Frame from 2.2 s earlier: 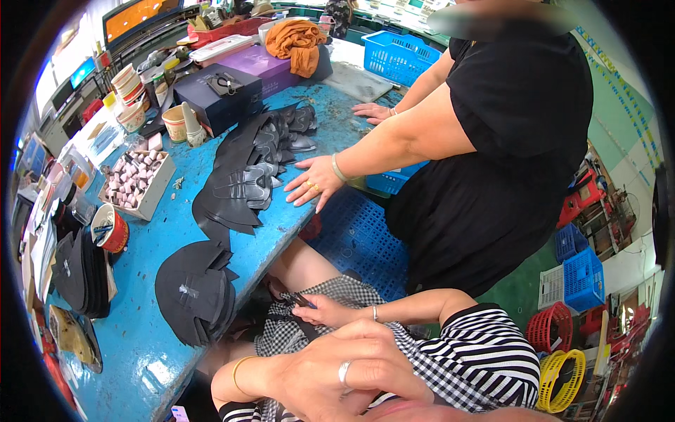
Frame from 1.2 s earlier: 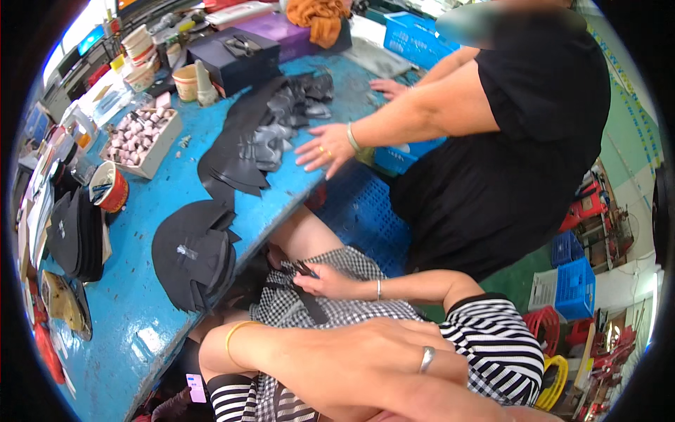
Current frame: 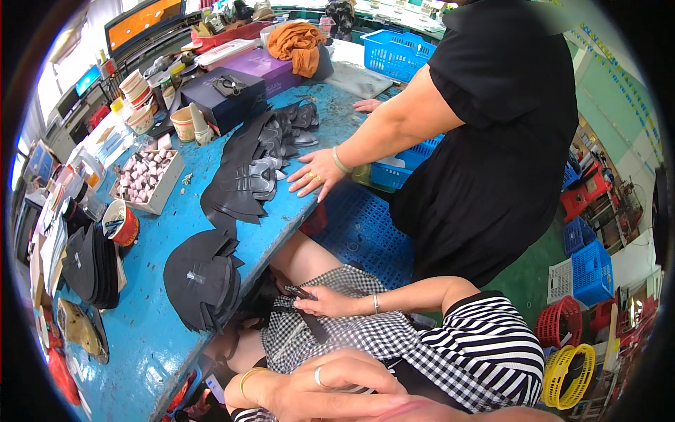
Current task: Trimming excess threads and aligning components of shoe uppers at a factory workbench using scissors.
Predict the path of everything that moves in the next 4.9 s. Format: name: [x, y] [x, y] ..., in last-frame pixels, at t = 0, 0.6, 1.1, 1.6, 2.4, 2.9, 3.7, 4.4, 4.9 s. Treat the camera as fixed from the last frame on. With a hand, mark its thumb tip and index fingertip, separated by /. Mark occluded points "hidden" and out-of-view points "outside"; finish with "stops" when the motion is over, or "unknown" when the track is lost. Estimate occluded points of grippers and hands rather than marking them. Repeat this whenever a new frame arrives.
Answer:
blue-handled thread snips: [303, 294] [310, 290] [304, 306] [304, 294] [302, 301] [307, 317] [303, 311] [283, 322] [272, 331]
long black tape strip: hidden hidden [243, 331] [243, 331] [243, 331] [243, 331] [272, 353] [265, 368] [255, 380]
left hand: outside/[392, 402] [355, 395]/[367, 381] [305, 338]/[298, 330] [259, 346]/[248, 339] [244, 380]/[243, 384] [278, 350]/[269, 336] [290, 340]/[284, 338] [278, 353]/[272, 350] [265, 365]/[262, 364]
right hand: [295, 303]/[298, 306] [299, 302]/[303, 305] [297, 318]/[298, 318] [295, 305]/[298, 307] [293, 312]/[298, 315] [298, 332]/[297, 331] [297, 329]/[298, 328] [283, 338]/[285, 337] [275, 347]/[278, 344]

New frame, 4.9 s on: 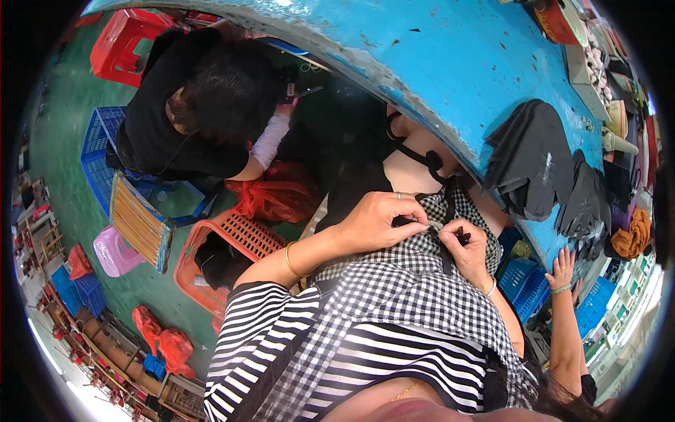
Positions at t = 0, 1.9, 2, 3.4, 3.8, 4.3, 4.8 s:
blue-handled thread snips: [462, 236] [436, 222] [436, 222] [575, 225] [574, 204] [547, 195] [548, 178]
long black tape strip: [404, 222] [375, 216] [375, 216] [568, 146] [544, 151] [549, 161] [546, 147]
left hand: [421, 229]/[422, 222] [395, 224]/[395, 218] [395, 224]/[394, 218] [566, 174]/[565, 163] [538, 167]/[534, 156] [537, 176]/[538, 160] [539, 150]/[539, 141]
right hand: [439, 234]/[440, 236] [413, 224]/[416, 225] [412, 224]/[415, 224] [570, 229]/[568, 228] [572, 208]/[568, 208] [546, 197]/[551, 193] [547, 181]/[554, 177]

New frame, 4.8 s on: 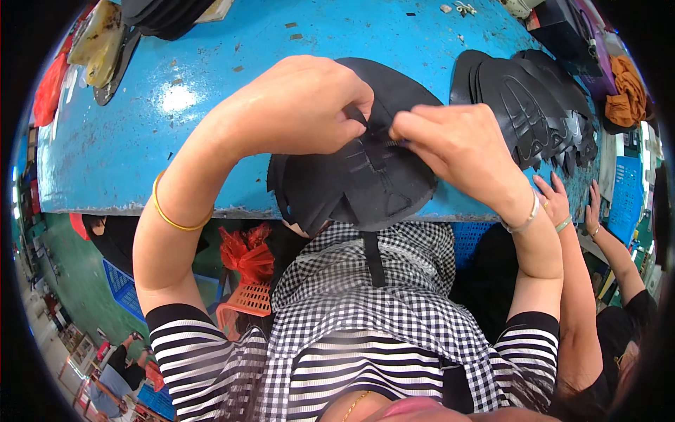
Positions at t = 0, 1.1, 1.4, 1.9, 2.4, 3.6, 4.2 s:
blue-handled thread snips: [399, 142] [344, 180] [449, 89] [573, 123] [421, 158] [420, 126] [514, 105]
long black tape strip: [356, 116] [178, 149] [174, 198] [254, 168] [264, 200] [259, 157] [228, 153]
black shoe upper: [364, 146] [353, 131] [380, 115] [508, 113] [508, 113] [508, 113] hidden
black shoe upper: hidden hidden hidden [372, 146] [372, 146] [372, 146] [441, 80]
left hand: [354, 125]/[352, 112] [116, 16]/outside [213, 67]/[219, 59] [370, 145]/[364, 132] [370, 142]/[363, 122] [350, 99]/[343, 85] [301, 46]/[298, 43]
right hand: [403, 146]/[405, 136] [369, 180]/[364, 155] [418, 100]/[431, 94] [563, 134]/[558, 119] [423, 163]/[429, 152] [407, 133]/[419, 110] [475, 98]/[479, 80]

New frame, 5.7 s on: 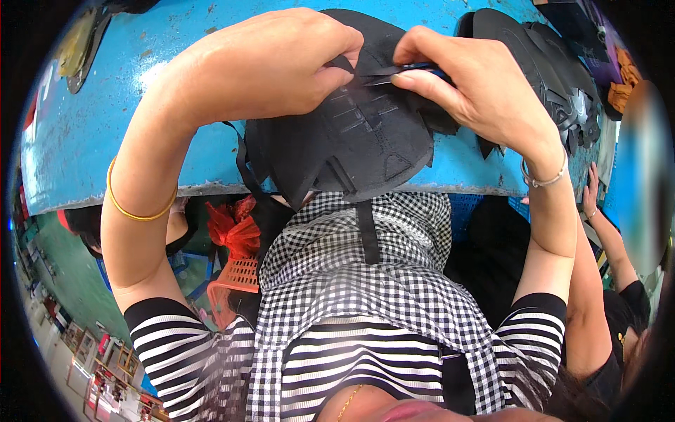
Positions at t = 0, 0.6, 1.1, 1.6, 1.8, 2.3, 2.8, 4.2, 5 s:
blue-handled thread snips: [397, 73] [349, 129] [607, 82] [460, 93] [339, 131] [424, 89] [601, 148] [414, 127] [393, 86]
long black tape strip: [241, 150] [216, 121] [261, 49] [247, 65] [245, 65] [250, 60] [129, 117] [205, 173] [203, 150]
black shoe upper: [353, 108] [342, 99] [514, 71] [514, 71] [514, 71] [514, 71] hidden hidden hidden
black shoe upper: hidden hidden [380, 94] [380, 94] [380, 94] [367, 96] [519, 78] stops
left hand: [336, 79]/[334, 63] [257, 22]/[262, 25] [258, 54]/[264, 53] [262, 59]/[261, 62] [266, 55]/[266, 58] [251, 31]/[262, 31] [91, 22]/[102, 10] [344, 102]/[333, 74] [331, 84]/[335, 71]
right hand: [397, 86]/[406, 61] [376, 134]/[363, 104] [590, 67]/[598, 68] [550, 38]/[542, 24] [363, 127]/[363, 102] [406, 84]/[403, 69] [585, 127]/[571, 112] [415, 135]/[427, 123] [391, 99]/[410, 76]

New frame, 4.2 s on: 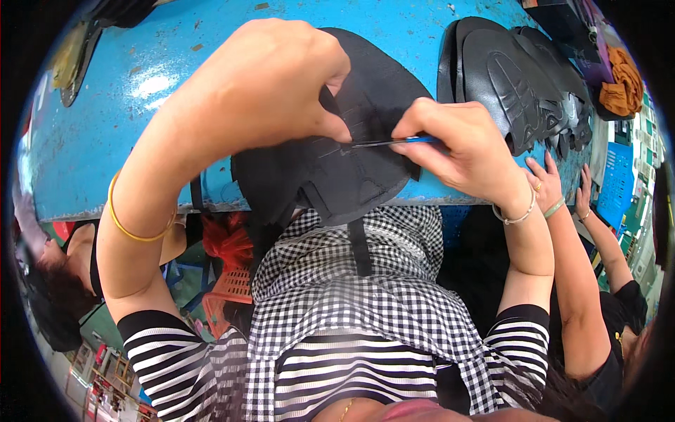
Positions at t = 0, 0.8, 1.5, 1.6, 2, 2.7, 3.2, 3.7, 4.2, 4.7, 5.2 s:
blue-handled thread snips: [399, 141] [377, 101] [308, 177] [306, 163] [567, 119] [448, 114] [371, 152] [366, 114] [374, 100] [312, 150] [364, 142]
long black tape strip: [196, 190] [194, 168] [198, 141] [192, 133] [197, 141] [205, 174] [202, 174] [202, 175] [203, 166] [178, 138] [180, 140]
black shoe upper: [343, 132] [343, 132] [343, 132] [338, 111] [516, 86] [491, 78] [491, 78] [491, 78] [491, 78] [491, 78] hidden
black shoe upper: hidden hidden hidden hidden [329, 132] [329, 132] [329, 132] [329, 132] [329, 132] [318, 117] [459, 64]
left hand: [329, 118]/[318, 91] [316, 100]/[320, 87] [267, 16]/[281, 7] [239, 0]/outside [231, 38]/[222, 40] [324, 148]/[321, 135] [316, 118]/[307, 95] [310, 106]/[314, 90] [309, 82]/[310, 72] outside [221, 28]/[225, 25]
right hand: [400, 149]/[411, 137] [374, 114]/[394, 91] [337, 173]/[342, 149] [332, 162]/[343, 140] [552, 104]/[541, 101] [438, 126]/[438, 121] [381, 153]/[385, 142] [373, 122]/[374, 104] [368, 119]/[373, 96] [336, 157]/[344, 141] [503, 97]/[496, 67]

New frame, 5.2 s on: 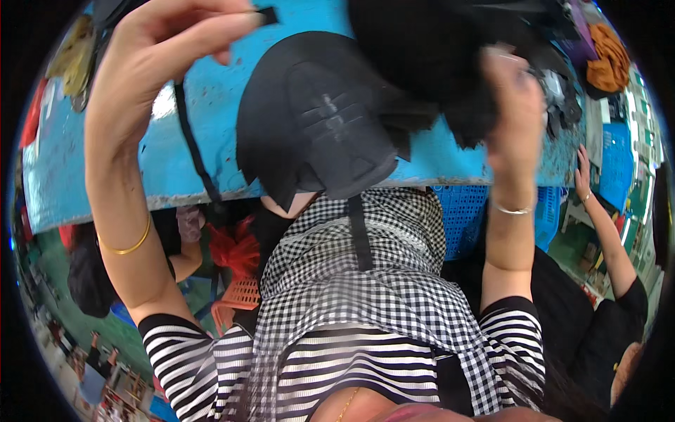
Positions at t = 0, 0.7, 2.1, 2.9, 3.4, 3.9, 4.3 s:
blue-handled thread snips: [356, 131] [421, 122] [312, 150] [567, 93] [361, 128] [344, 99] [331, 92]
long black tape strip: [189, 132] [211, 182] [217, 141] [219, 164] [224, 163] [226, 166] [224, 170]
black shoe upper: [438, 53] [478, 70] [478, 70] hidden hidden hidden hidden
black shoe upper: [322, 114] [322, 114] [318, 113] [486, 68] stops
left hand: [224, 33]/[226, 32] [331, 125]/[325, 109] [226, 38]/[234, 39] [322, 125]/[311, 121] [311, 99]/[292, 84] [307, 100]/[291, 91] [297, 103]/[284, 101]
right hand: [482, 78]/[473, 51] [426, 125]/[428, 115] [346, 160]/[329, 124] [567, 103]/[558, 88] [373, 133]/[376, 120] [350, 104]/[347, 87] [334, 101]/[347, 79]

